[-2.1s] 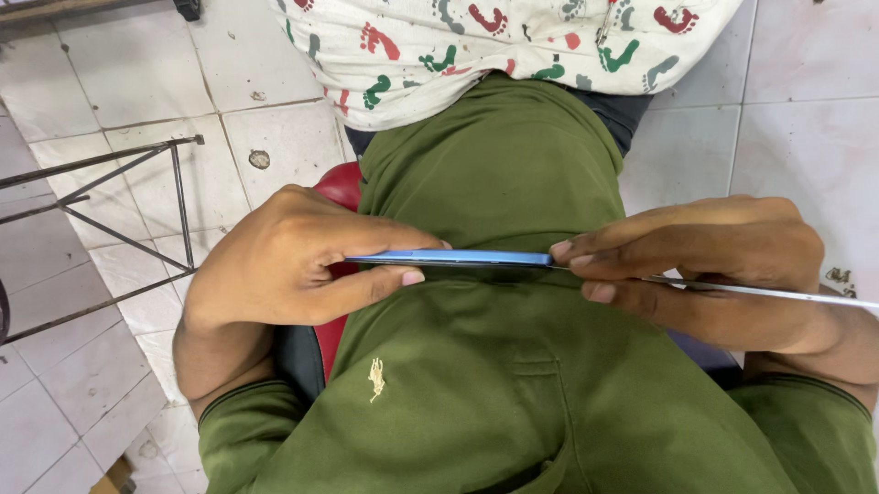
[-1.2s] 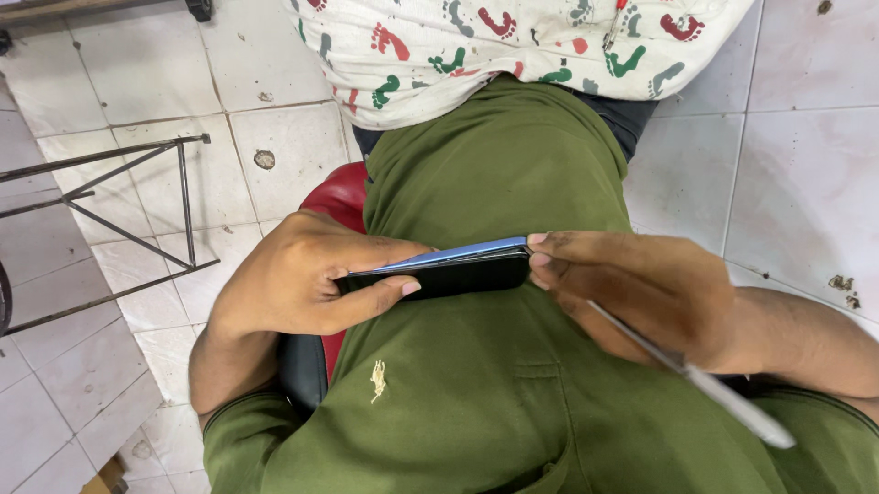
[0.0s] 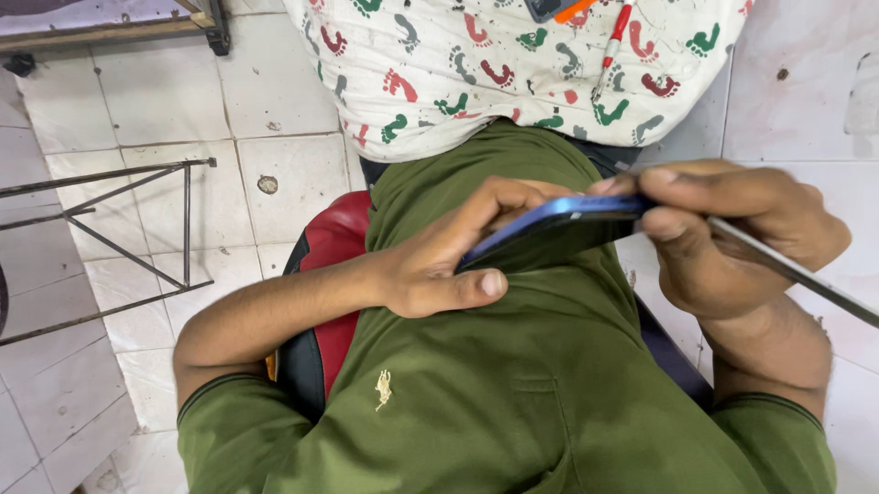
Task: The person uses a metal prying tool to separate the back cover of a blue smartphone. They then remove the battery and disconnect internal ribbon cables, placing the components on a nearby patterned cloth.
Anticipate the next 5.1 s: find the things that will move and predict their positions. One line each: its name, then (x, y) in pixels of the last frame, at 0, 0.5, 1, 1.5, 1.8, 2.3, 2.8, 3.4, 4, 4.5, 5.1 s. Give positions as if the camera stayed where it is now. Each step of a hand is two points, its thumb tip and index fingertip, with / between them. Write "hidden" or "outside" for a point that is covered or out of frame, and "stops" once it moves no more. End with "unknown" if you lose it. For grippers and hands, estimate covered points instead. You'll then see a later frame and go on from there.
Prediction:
smartphone body with battery: (556, 232) (568, 311) (550, 319) (544, 304) (545, 305) (553, 322) (564, 280) (552, 293) (547, 270) (467, 142) (515, 153)
metal prying tool: (783, 265) (769, 442) (761, 427) (746, 451) (722, 463) (777, 398) (756, 343) (782, 336) (788, 278) (590, 85) (575, 48)
blue phone midframe: (556, 213) (568, 313) (546, 319) (541, 301) (543, 302) (550, 308) (561, 265) (553, 281) (551, 252) (435, 187) (482, 163)
left hand: (501, 277)/(535, 210) (515, 310)/(596, 265) (507, 309)/(578, 296) (509, 291)/(579, 274) (509, 294)/(579, 277) (514, 303)/(559, 305) (490, 257)/(583, 253) (475, 275)/(577, 261) (468, 239)/(578, 241) (394, 56)/(502, 64) (497, 51)/(567, 94)
right hand: (643, 221)/(652, 186) (612, 369)/(618, 326) (602, 374)/(601, 334) (608, 338)/(610, 306) (574, 330)/(600, 313) (612, 353)/(611, 314) (653, 316)/(648, 269) (639, 329)/(631, 285) (636, 323)/(640, 274) (576, 133)/(597, 148) (586, 69)/(546, 51)

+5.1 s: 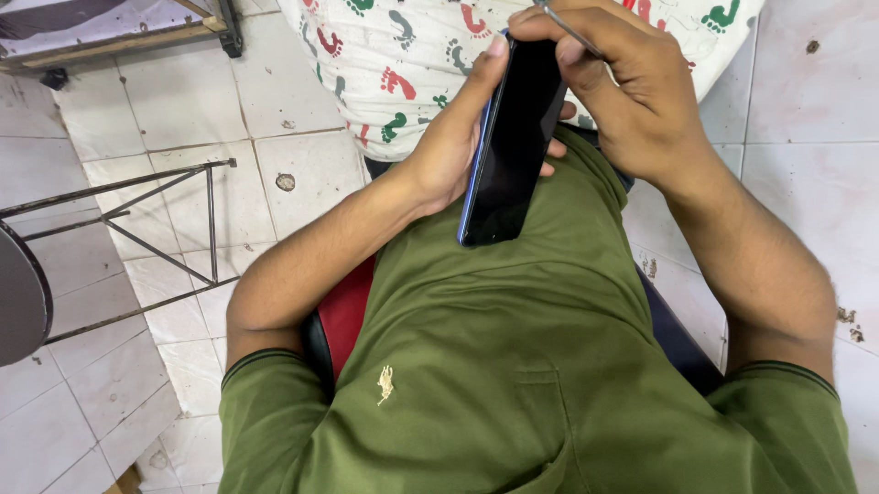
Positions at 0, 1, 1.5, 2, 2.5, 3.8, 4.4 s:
smartphone body with battery: (514, 140) (449, 145) (468, 193) (465, 196) (467, 197) (455, 194) (458, 186)
metal prying tool: (566, 27) (754, 90) (643, 229) (627, 229) (620, 248) (615, 274) (599, 273)
blue phone midframe: (481, 151) (476, 130) (489, 164) (484, 171) (483, 169) (464, 168) (457, 149)
left hand: (489, 35)/(567, 76) (432, 106)/(426, 109) (465, 167)/(456, 156) (460, 173)/(453, 158) (462, 181)/(455, 163) (465, 204)/(454, 177) (475, 197)/(465, 155)
right hand: (576, 49)/(538, 32) (752, 108)/(654, 161) (559, 200)/(559, 185) (550, 202)/(550, 189) (535, 218)/(544, 201) (526, 224)/(536, 217) (518, 212)/(523, 193)

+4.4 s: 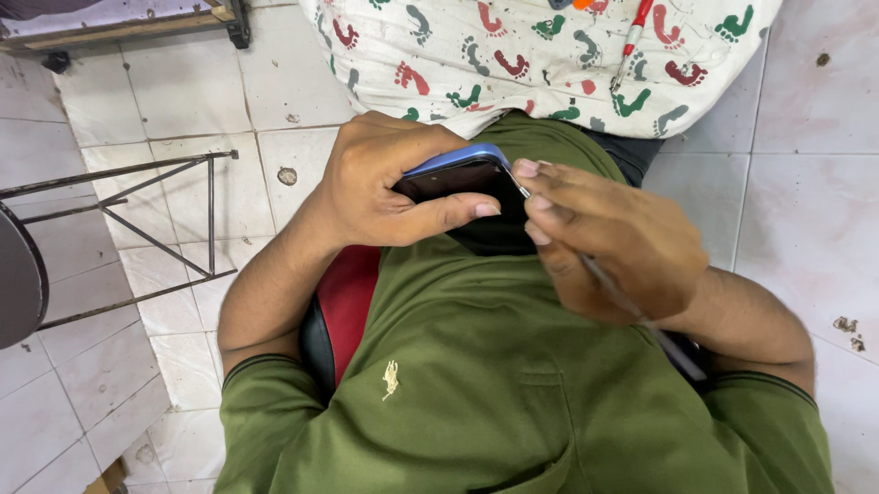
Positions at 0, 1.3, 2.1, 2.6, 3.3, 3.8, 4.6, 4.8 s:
smartphone body with battery: (470, 192) (512, 238) (510, 217) (544, 116) (421, 64) (433, 63) (423, 47) (428, 52)
metal prying tool: (611, 285) (777, 323) (759, 279) (771, 98) (533, 78) hidden hidden hidden
blue phone midframe: (470, 155) (521, 231) (518, 198) (543, 58) (418, 35) (413, 19) (406, 8) (411, 13)
left hand: (486, 204)/(478, 161) (528, 265)/(502, 229) (538, 254)/(524, 205) (591, 167)/(521, 17) outside (339, 20)/outside outside outside
right hand: (530, 221)/(537, 202) (616, 294)/(582, 249) (647, 262)/(643, 235) (657, 71)/(637, 52) (555, 85)/(588, 73) (462, 220)/(536, 22) (469, 167)/(453, 138) (458, 167)/(449, 142)

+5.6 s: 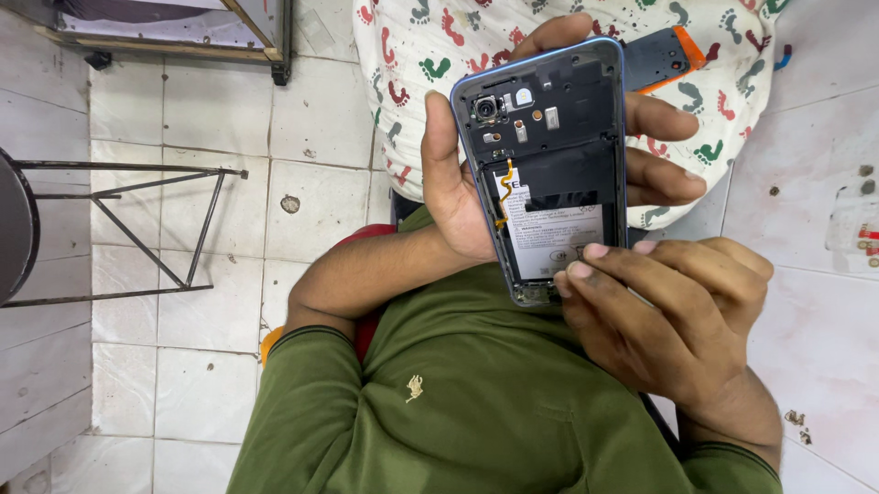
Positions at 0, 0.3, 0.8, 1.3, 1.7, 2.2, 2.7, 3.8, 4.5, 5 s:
smartphone body with battery: (545, 172) (555, 189) (554, 161) (551, 161) (552, 153) (551, 150) (553, 149) (553, 145) (547, 157) (548, 154)
left hand: (420, 94)/(582, 15) (429, 81)/(605, 20) (421, 130)/(563, 35) (428, 145)/(559, 59) (443, 120)/(567, 52) (446, 131)/(562, 64) (446, 147)/(563, 63) (458, 175)/(561, 59) (443, 169)/(557, 65) (436, 152)/(562, 79)
right hand: (571, 284)/(576, 272) (564, 316)/(570, 301) (563, 249)/(584, 224) (551, 229)/(596, 205) (548, 223)/(557, 195) (546, 214)/(558, 198) (557, 207)/(561, 196) (551, 211)/(573, 208) (542, 224)/(562, 216) (543, 239)/(559, 228)

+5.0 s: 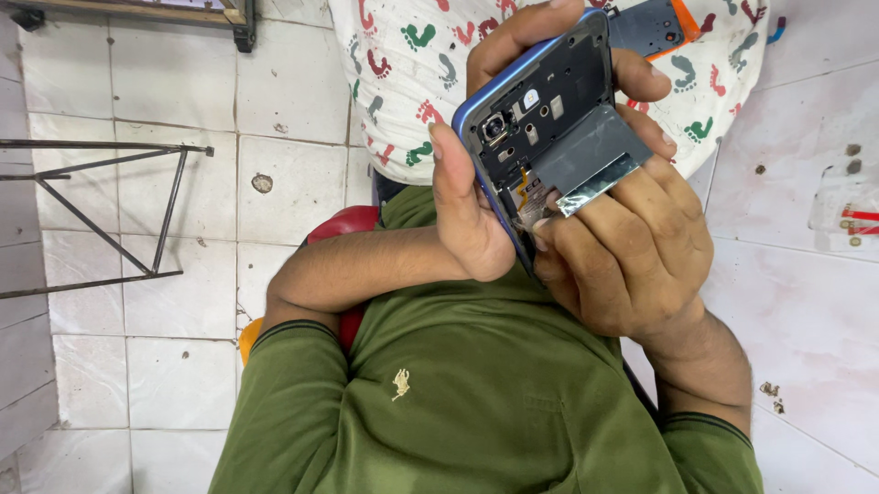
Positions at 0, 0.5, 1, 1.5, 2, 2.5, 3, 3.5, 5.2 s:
smartphone body with battery: (544, 137) (533, 139) (530, 140) (549, 140) (546, 138) (546, 146) (547, 153) (546, 150) (486, 97)
blue phone midframe: (541, 117) (529, 113) (526, 115) (546, 117) (543, 116) (543, 116) (545, 113) (543, 105) (472, 60)
left hand: (417, 136)/(559, 49) (400, 117)/(544, 53) (384, 128)/(542, 34) (407, 130)/(558, 57) (407, 124)/(559, 64) (416, 116)/(565, 38) (420, 89)/(571, 29) (417, 65)/(570, 26) (332, 9)/(518, 23)
right hand: (536, 230)/(552, 217) (540, 238)/(555, 233) (532, 249)/(532, 249) (544, 247)/(536, 249) (534, 254)/(538, 244) (543, 249)/(538, 234) (540, 253)/(543, 239) (551, 264)/(571, 261) (623, 53)/outside

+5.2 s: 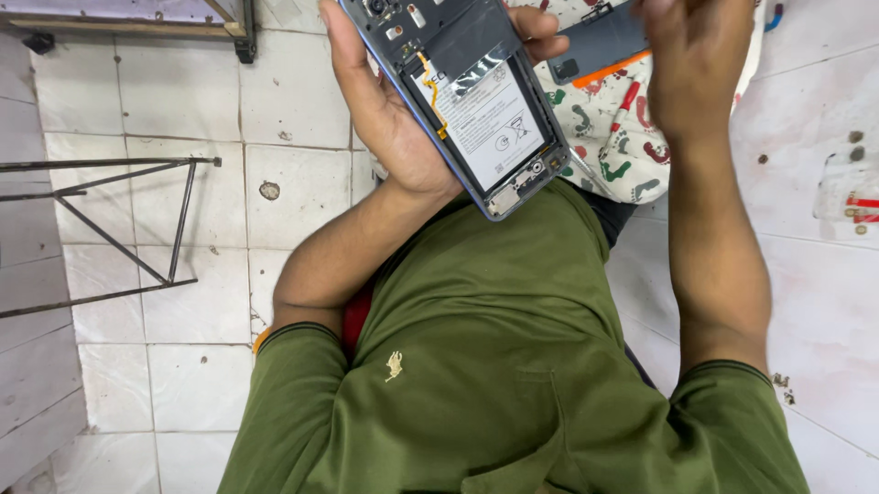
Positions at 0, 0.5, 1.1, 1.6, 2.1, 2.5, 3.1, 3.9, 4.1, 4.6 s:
smartphone body with battery: (467, 96) (472, 104) (477, 103) (483, 124) (492, 116) (492, 105) (506, 109) (476, 72) (468, 69) (505, 94)
blue phone midframe: (450, 62) (462, 78) (472, 77) (475, 75) (480, 65) (483, 64) (500, 59) (697, 35) (650, 53) (636, 55)
left hand: (316, 20)/(491, 24) (323, 31)/(470, 13) (340, 39)/(500, 31) (383, 53)/(493, 52) (419, 56)/(517, 67) (380, 44)/(538, 9) (397, 49)/(551, 46) outside outside outside
right hand: (600, 47)/outside (494, 212)/(552, 121) (485, 231)/(551, 115) (492, 111)/(483, 85) (521, 106)/(510, 83) (542, 108)/(572, 70) (538, 89)/(572, 46) (638, 126)/(769, 31) (624, 122)/(708, 44) (619, 125)/(679, 115)

